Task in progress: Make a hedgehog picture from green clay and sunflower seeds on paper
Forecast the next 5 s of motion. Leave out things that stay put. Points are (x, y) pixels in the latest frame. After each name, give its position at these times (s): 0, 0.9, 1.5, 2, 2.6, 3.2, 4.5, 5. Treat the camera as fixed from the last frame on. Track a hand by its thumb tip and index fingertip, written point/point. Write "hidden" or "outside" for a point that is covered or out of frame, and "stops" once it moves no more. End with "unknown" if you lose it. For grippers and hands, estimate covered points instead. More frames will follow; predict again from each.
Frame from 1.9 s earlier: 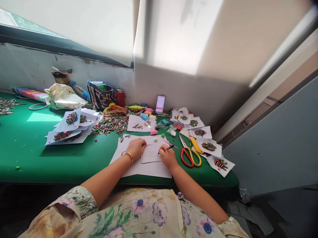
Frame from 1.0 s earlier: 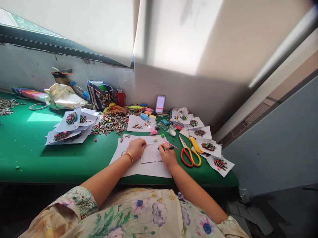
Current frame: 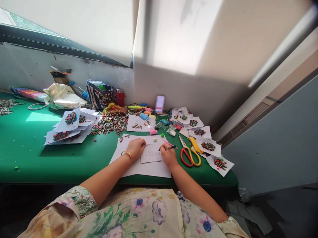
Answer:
black pen: (168, 148) (168, 149) (168, 149) (168, 149) (169, 149) (169, 149) (170, 141) (170, 141)
left hand: (144, 144)/(145, 146) (144, 145)/(145, 146) (144, 144)/(145, 146) (145, 145)/(146, 146) (144, 145)/(145, 146) (144, 145)/(145, 146) (144, 139)/(145, 141) (143, 136)/(145, 138)
right hand: (163, 148)/(160, 151) (163, 150)/(161, 153) (163, 150)/(161, 153) (163, 148)/(161, 151) (164, 149)/(161, 152) (164, 150)/(162, 153) (175, 141)/(170, 137) (171, 133)/(172, 131)

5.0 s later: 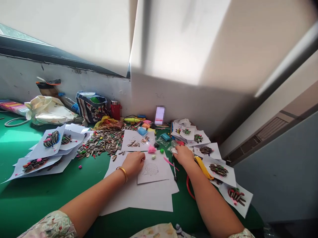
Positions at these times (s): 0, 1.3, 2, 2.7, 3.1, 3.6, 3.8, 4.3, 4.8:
white clay in clear plastic wrapper: (174, 151) (151, 153) (152, 153) (154, 154) (154, 154) (153, 155) stops
left hand: (142, 160)/(144, 161) (149, 153)/(147, 154) (151, 152)/(150, 153) (150, 154)/(150, 153) (153, 158)/(154, 155) (153, 158)/(153, 156) (153, 160)/(153, 158) (153, 158)/(150, 158) (151, 158)/(151, 160)
right hand: (175, 153)/(176, 150) (154, 159)/(152, 152) (157, 157)/(154, 156) (154, 158)/(155, 153) (155, 157)/(155, 157) (157, 158)/(156, 158) (156, 160)/(154, 160) (154, 160)/(151, 158) (155, 158)/(153, 160)

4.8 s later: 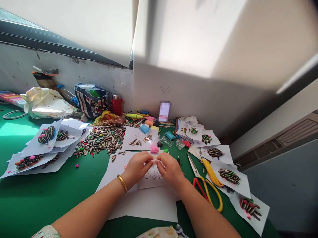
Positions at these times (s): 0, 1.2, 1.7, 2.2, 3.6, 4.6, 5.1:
white clay in clear plastic wrapper: (156, 161) (178, 148) (165, 158) (177, 154) stops
small piece of white clay: hidden (148, 153) (152, 155) (152, 158) hidden hidden hidden
left hand: (154, 161)/(154, 163) (149, 150)/(151, 152) (151, 155)/(152, 152) (155, 159)/(158, 164) (155, 158)/(158, 156) (137, 144)/(158, 149) (139, 146)/(160, 151)
right hand: (158, 161)/(156, 163) (177, 149)/(178, 149) (163, 156)/(161, 150) (156, 163)/(152, 159) (153, 167)/(150, 153) (140, 187)/(141, 158) (139, 188)/(141, 158)

